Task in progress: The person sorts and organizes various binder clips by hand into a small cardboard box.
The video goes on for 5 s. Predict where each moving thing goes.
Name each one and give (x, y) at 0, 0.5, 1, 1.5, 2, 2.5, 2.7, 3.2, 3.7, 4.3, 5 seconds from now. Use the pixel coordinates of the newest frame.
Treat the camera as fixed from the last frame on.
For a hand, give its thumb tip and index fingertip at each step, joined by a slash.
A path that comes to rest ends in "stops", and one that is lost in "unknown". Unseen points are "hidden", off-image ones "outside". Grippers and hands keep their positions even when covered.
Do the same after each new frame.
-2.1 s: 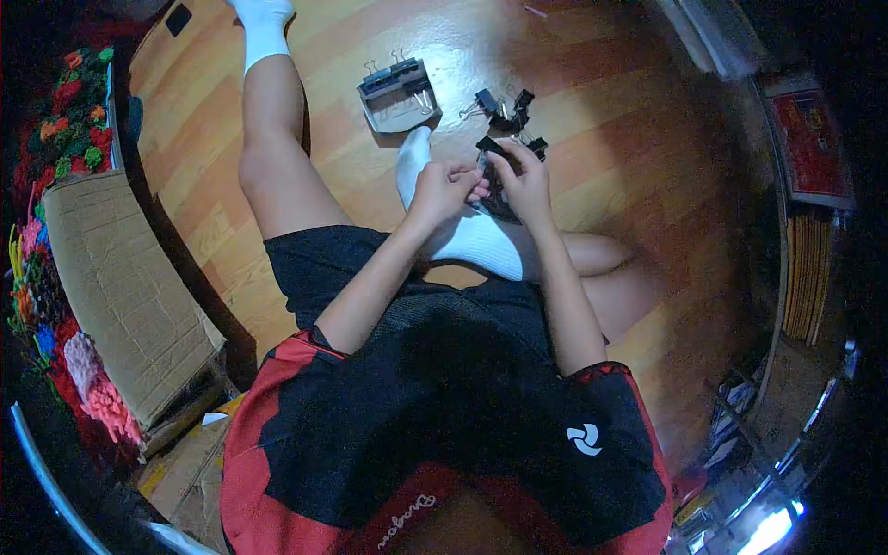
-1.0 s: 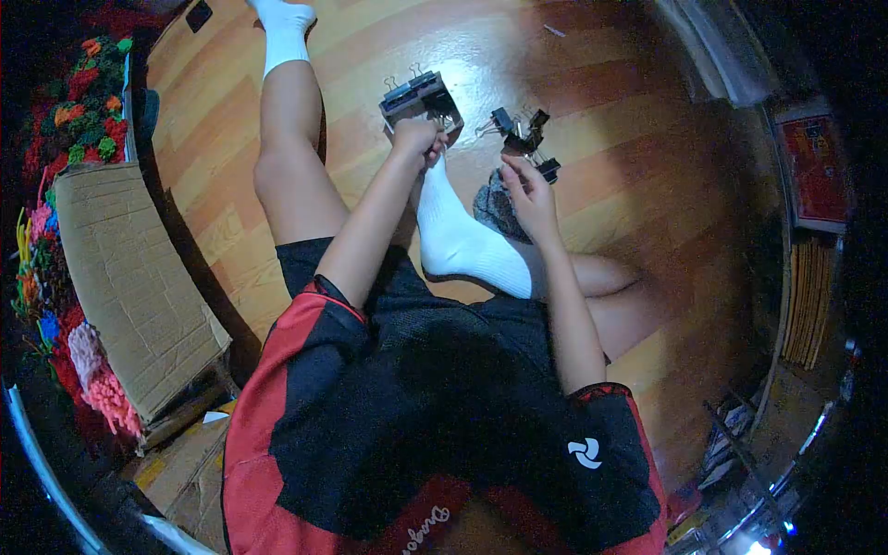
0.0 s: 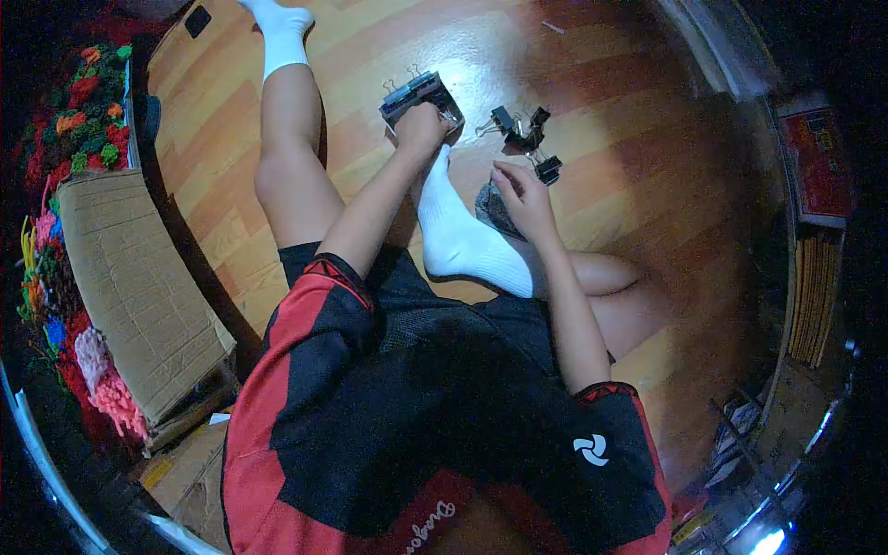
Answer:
black binder clip: (436, 107) (434, 106) (434, 106) (450, 118) (469, 133) (491, 152) (491, 157) (474, 164) (473, 162) (467, 165) (363, 129)
left hand: (449, 125)/(436, 124) (436, 116)/(421, 117) (434, 116)/(425, 115) (444, 119)/(429, 115) (427, 114)/(423, 116) (474, 170)/(472, 158) (485, 166)/(478, 152) (466, 171)/(470, 170) (468, 172)/(466, 163) (465, 176)/(460, 156) (356, 135)/(355, 134)
right hand: (498, 176)/(499, 164) (499, 175)/(501, 167) (501, 179)/(506, 166) (501, 181)/(506, 166) (499, 180)/(505, 167) (499, 174)/(485, 170) (498, 179)/(493, 177) (494, 188)/(481, 192) (494, 181)/(486, 189) (503, 175)/(499, 176) (436, 118)/(438, 119)

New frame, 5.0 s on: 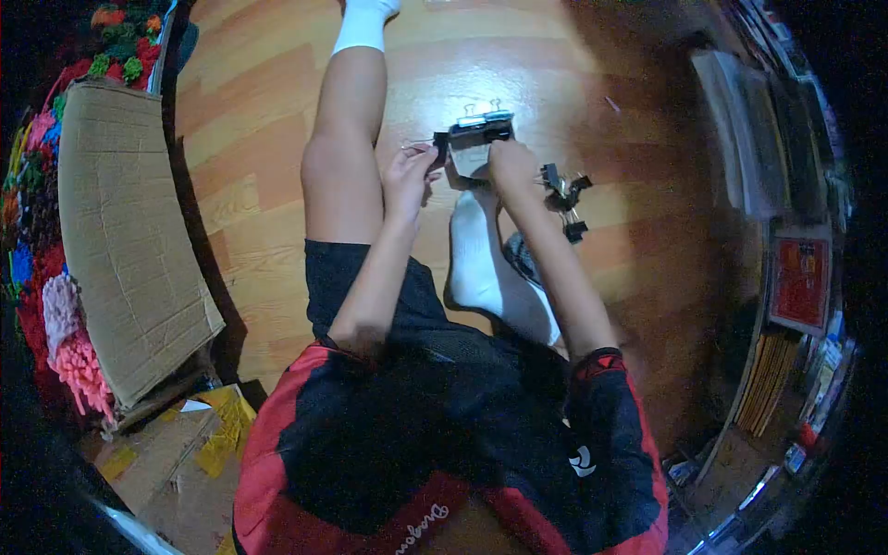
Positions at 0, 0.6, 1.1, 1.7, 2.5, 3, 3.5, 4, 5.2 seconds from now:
small cardboard box: (477, 150) (484, 149) (520, 165) (506, 130) (508, 135) (504, 144) stops
black binder clip: hidden hidden hidden hidden (497, 164) (498, 172) (529, 171) (541, 178) (519, 155)
left hand: (432, 150)/(429, 148) (449, 154)/(446, 153) (499, 167)/(502, 158) (496, 151)/(501, 145) (516, 138)/(514, 131) (518, 148)/(502, 133) (519, 153)/(504, 145) (524, 178)/(529, 168) (521, 157)/(519, 147)
right hand: (500, 157)/(499, 158) (526, 162)/(533, 161) (597, 197)/(586, 185) (538, 176)/(530, 171) (527, 167)/(519, 164) (528, 172)/(520, 172) (559, 176)/(554, 176) (573, 197)/(572, 191) (582, 225)/(578, 224)

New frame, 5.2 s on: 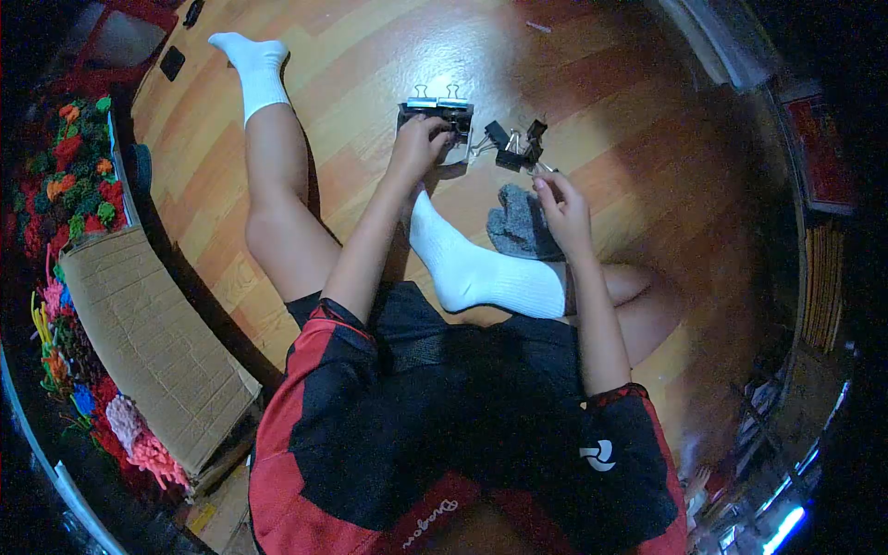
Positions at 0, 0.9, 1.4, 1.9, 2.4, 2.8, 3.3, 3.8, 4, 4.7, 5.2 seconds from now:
gray cloth: (522, 223) (522, 223) (522, 223) (522, 223) (522, 223) (522, 223) (522, 223) (522, 223) (522, 223) (571, 205) (544, 226)
black binder clip: (447, 136) (491, 210) (492, 208) (494, 207) (448, 128) stops
black binder clip: (509, 160) (509, 160) (509, 160) (509, 160) (509, 160) (509, 160) (509, 160) (509, 160) (509, 160) (519, 182) (522, 191)
left hand: (449, 138)/(445, 128) (481, 205)/(481, 188) (483, 206)/(482, 191) (482, 202)/(480, 187) (438, 134)/(439, 124) (445, 135)/(444, 127) (446, 135)/(441, 127) (448, 139)/(437, 127) (450, 146)/(440, 136) (506, 196)/(510, 180) (516, 188)/(506, 179)
right hand: (539, 183)/(538, 182) (503, 184)/(497, 171) (500, 187)/(491, 175) (502, 192)/(494, 166) (565, 201)/(567, 177) (546, 194)/(545, 178) (541, 192)/(541, 179) (539, 193)/(539, 180) (529, 217)/(537, 198) (580, 186)/(574, 173) (532, 201)/(533, 189)

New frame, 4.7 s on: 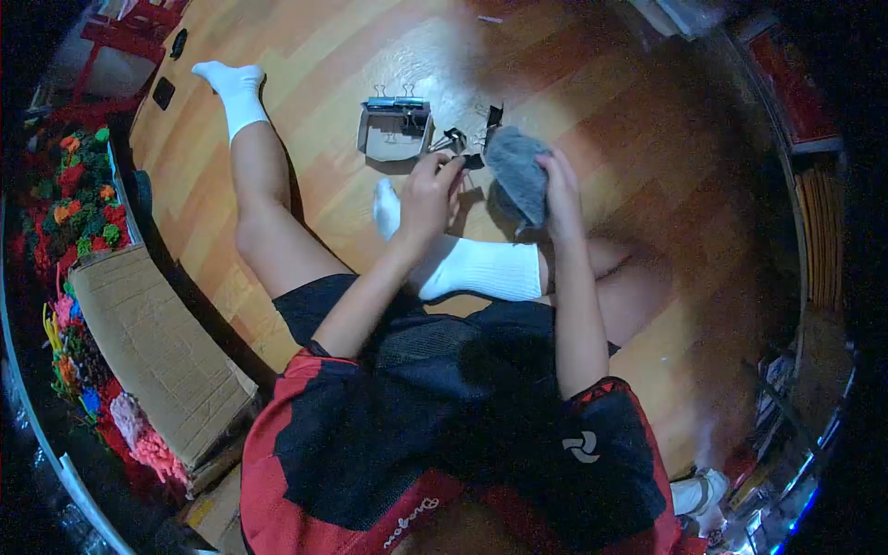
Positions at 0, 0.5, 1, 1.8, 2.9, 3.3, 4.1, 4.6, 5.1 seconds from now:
gray cloth: (518, 173) (487, 201) (492, 190) (491, 194) (481, 192) (487, 216) (475, 220) stops
black binder clip: (472, 162) (474, 170) (476, 179) hidden hidden (457, 164) (439, 173) (434, 176) (435, 182)
left hand: (460, 177)/(463, 162) (465, 167)/(458, 162) (450, 176)/(452, 185) (496, 195)/(492, 206) (463, 197)/(463, 203) (435, 186)/(440, 190) (444, 195)/(450, 208) stops
right hand: (532, 158)/(527, 147) (483, 178)/(485, 167) (521, 153)/(514, 140) (522, 157)/(519, 161) (513, 176)/(503, 156) (488, 195)/(488, 176) (460, 199)/(456, 190) (459, 201)/(456, 195) (461, 199)/(464, 194)

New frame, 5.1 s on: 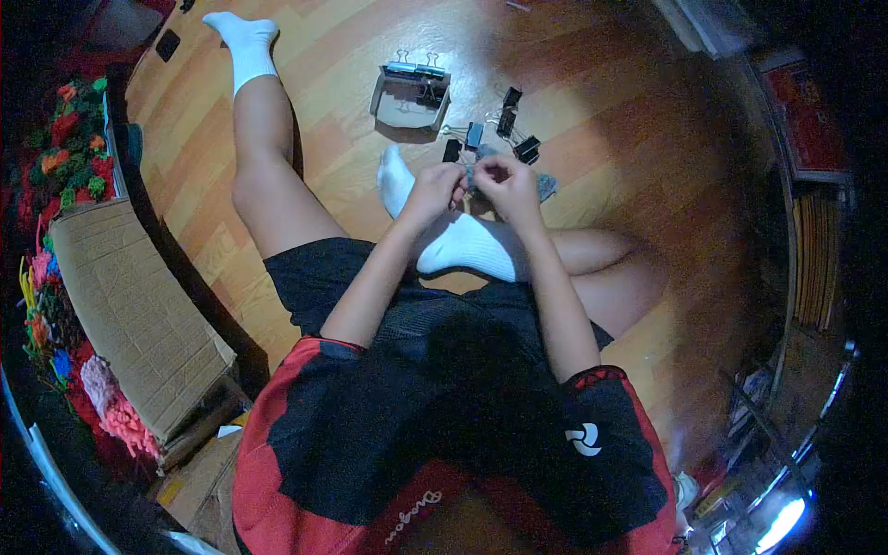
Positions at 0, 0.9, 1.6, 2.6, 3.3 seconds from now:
left hand: (462, 169)/(464, 186) (440, 153)/(444, 145) (458, 164)/(461, 158) (457, 165)/(453, 150) (460, 164)/(454, 146)
right hand: (477, 172)/(478, 168) (473, 178)/(472, 178) (477, 169)/(477, 163) (472, 167)/(475, 147) (479, 165)/(478, 149)

